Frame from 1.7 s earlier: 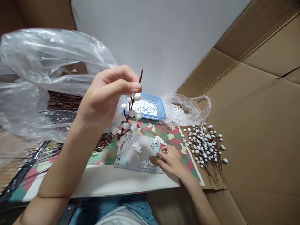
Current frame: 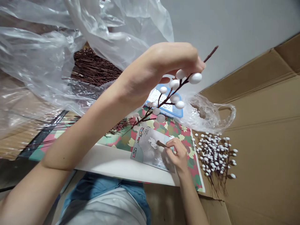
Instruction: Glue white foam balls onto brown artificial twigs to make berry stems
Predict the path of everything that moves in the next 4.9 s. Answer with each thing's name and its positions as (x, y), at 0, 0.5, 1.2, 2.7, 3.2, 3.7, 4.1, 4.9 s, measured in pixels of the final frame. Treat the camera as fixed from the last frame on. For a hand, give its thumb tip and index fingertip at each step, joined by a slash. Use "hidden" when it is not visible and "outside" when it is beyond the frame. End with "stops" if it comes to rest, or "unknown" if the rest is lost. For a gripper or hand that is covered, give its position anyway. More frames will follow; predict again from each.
brown twig with white berries: (166, 100) (168, 114) (166, 139) (167, 141) (187, 132) (193, 159) (194, 162) (196, 170)
small brown cardboard scraper: (161, 144) (185, 139) (249, 133) (275, 151) (276, 166) hidden (272, 198) (270, 170)
left hand: (195, 59)/(181, 81) (200, 93)/(200, 101) (202, 132)/(198, 134) (199, 132)/(196, 133) (201, 142)/(200, 145) (207, 168)/(201, 171) (205, 172)/(205, 183) (212, 167)/(210, 178)
right hand: (167, 146)/(167, 151) (187, 141)/(191, 144) (232, 136)/(243, 143) (246, 148)/(262, 161) (257, 164)/(260, 170) (284, 194)/(257, 188) (274, 184)/(238, 169) (236, 154)/(230, 149)

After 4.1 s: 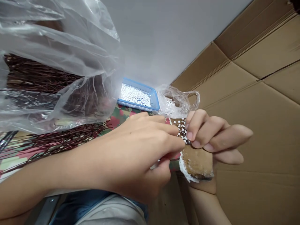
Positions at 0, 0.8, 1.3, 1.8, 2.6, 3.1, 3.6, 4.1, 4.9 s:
brown twig with white berries: (155, 151) (156, 158) (157, 139) (139, 115) (113, 124) (120, 118) (141, 129) (152, 135) (142, 133)
small brown cardboard scraper: (197, 163) (188, 143) (185, 129) (148, 149) stops
white foam ball: hidden hidden hidden hidden hidden hidden (179, 94) (184, 106) (177, 105)
left hand: (166, 156)/(164, 166) (169, 151)/(166, 161) (169, 144)/(165, 151) (163, 123)/(156, 129) (153, 97)/(146, 102) (154, 96)/(149, 101) (167, 109)/(163, 112) (175, 120)/(170, 121) (173, 117)/(167, 118)
right hand: (211, 150)/(194, 144) (186, 133)/(186, 130) (181, 116)/(178, 121) (153, 146)/(152, 147) (166, 97)/(167, 96) (169, 97)/(171, 100) (177, 97)/(179, 89) (182, 110)/(188, 105) (174, 109)/(183, 104)

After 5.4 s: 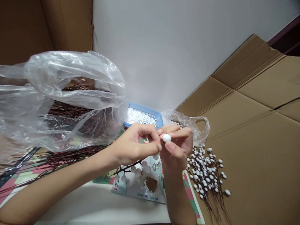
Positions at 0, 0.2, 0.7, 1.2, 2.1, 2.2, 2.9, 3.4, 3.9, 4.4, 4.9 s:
brown twig with white berries: (136, 166) (136, 167) (136, 165) (137, 162) (155, 190) (175, 189) (215, 177) hidden hidden hidden hidden
white foam ball: (166, 138) (167, 138) (166, 137) (166, 135) (158, 133) (184, 133) hidden hidden hidden hidden hidden
small plastic pouch of white glue: (163, 162) (163, 162) (163, 162) (163, 162) (163, 162) (163, 162) (163, 162) (163, 162) (170, 152) (157, 155) (155, 158)
left hand: (160, 149)/(159, 153) (161, 148)/(159, 152) (159, 144)/(158, 148) (163, 140)/(160, 145) (155, 153)/(158, 154) (149, 157)/(156, 156) (116, 198)/(119, 175) (101, 200)/(103, 187) (148, 161)/(149, 155) (156, 159)/(153, 167) (150, 160)/(145, 170)
right hand: (165, 141)/(170, 139) (166, 141)/(172, 139) (164, 140)/(170, 138) (166, 137)/(171, 136) outside outside (231, 199)/(231, 201) (171, 171)/(172, 172) (186, 157)/(186, 161) (164, 156)/(163, 162) (169, 156)/(168, 163)

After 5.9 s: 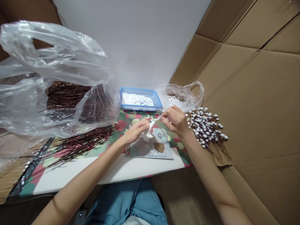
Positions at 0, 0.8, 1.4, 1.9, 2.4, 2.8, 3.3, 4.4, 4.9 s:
small plastic pouch of white glue: (153, 124) (151, 129) (149, 129) (157, 134) (153, 133) (151, 125) (152, 123) (150, 127) (150, 126)
left hand: (149, 123)/(150, 132) (153, 129)/(151, 135) (151, 126)/(148, 137) (155, 136)/(154, 141) (150, 128)/(151, 135) (151, 129)/(144, 123) (149, 125)/(146, 128) (145, 132)/(142, 134) (146, 132)/(144, 135)
right hand: (164, 116)/(163, 121) (153, 127)/(157, 127) (148, 131)/(152, 136) (158, 135)/(169, 139) (156, 133)/(164, 140) (153, 123)/(160, 134) stops

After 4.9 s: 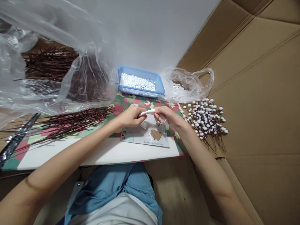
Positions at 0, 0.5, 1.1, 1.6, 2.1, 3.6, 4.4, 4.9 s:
small plastic pouch of white glue: (149, 112) (149, 111) (149, 106) (147, 105) (146, 108) (144, 104) (114, 112) (129, 136)
left hand: (143, 118)/(142, 120) (144, 118)/(142, 119) (143, 103)/(139, 104) (144, 100)/(143, 108) (142, 98)/(137, 105) (144, 103)/(142, 110) (122, 118)/(119, 121) (133, 141)/(130, 139)
right hand: (154, 110)/(159, 119) (154, 109)/(157, 118) (154, 104)/(159, 114) (150, 103)/(155, 116) (151, 104)/(157, 116) (145, 105)/(151, 108) (159, 132)/(160, 133) (163, 136)/(160, 137)

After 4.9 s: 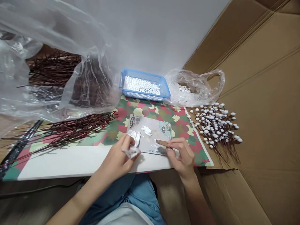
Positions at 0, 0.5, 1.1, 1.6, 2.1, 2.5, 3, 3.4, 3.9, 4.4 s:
small brown cardboard scraper: (162, 144) (138, 151) (151, 164) (133, 147) (130, 142) (131, 143) (133, 137) (133, 136) (132, 140) (133, 141)
small plastic pouch of white glue: (133, 144) (132, 139) (132, 142) (132, 146) (131, 146) (132, 146) (134, 141) (134, 141) (134, 138) (135, 138)
left hand: (137, 151)/(134, 148) (137, 167)/(138, 169) (140, 167)/(141, 170) (132, 168)/(135, 157) (129, 168)/(131, 164) (134, 155)/(131, 154) (132, 148)/(132, 152) (132, 149)/(133, 151) stops
right hand: (170, 146)/(167, 148) (148, 155)/(143, 156) (155, 160)/(159, 165) (140, 146)/(143, 153) (138, 141)/(140, 149) (138, 143)/(141, 148) (140, 139)/(145, 142) (140, 136)/(142, 141) (139, 140)/(142, 145) (140, 140)/(144, 145)

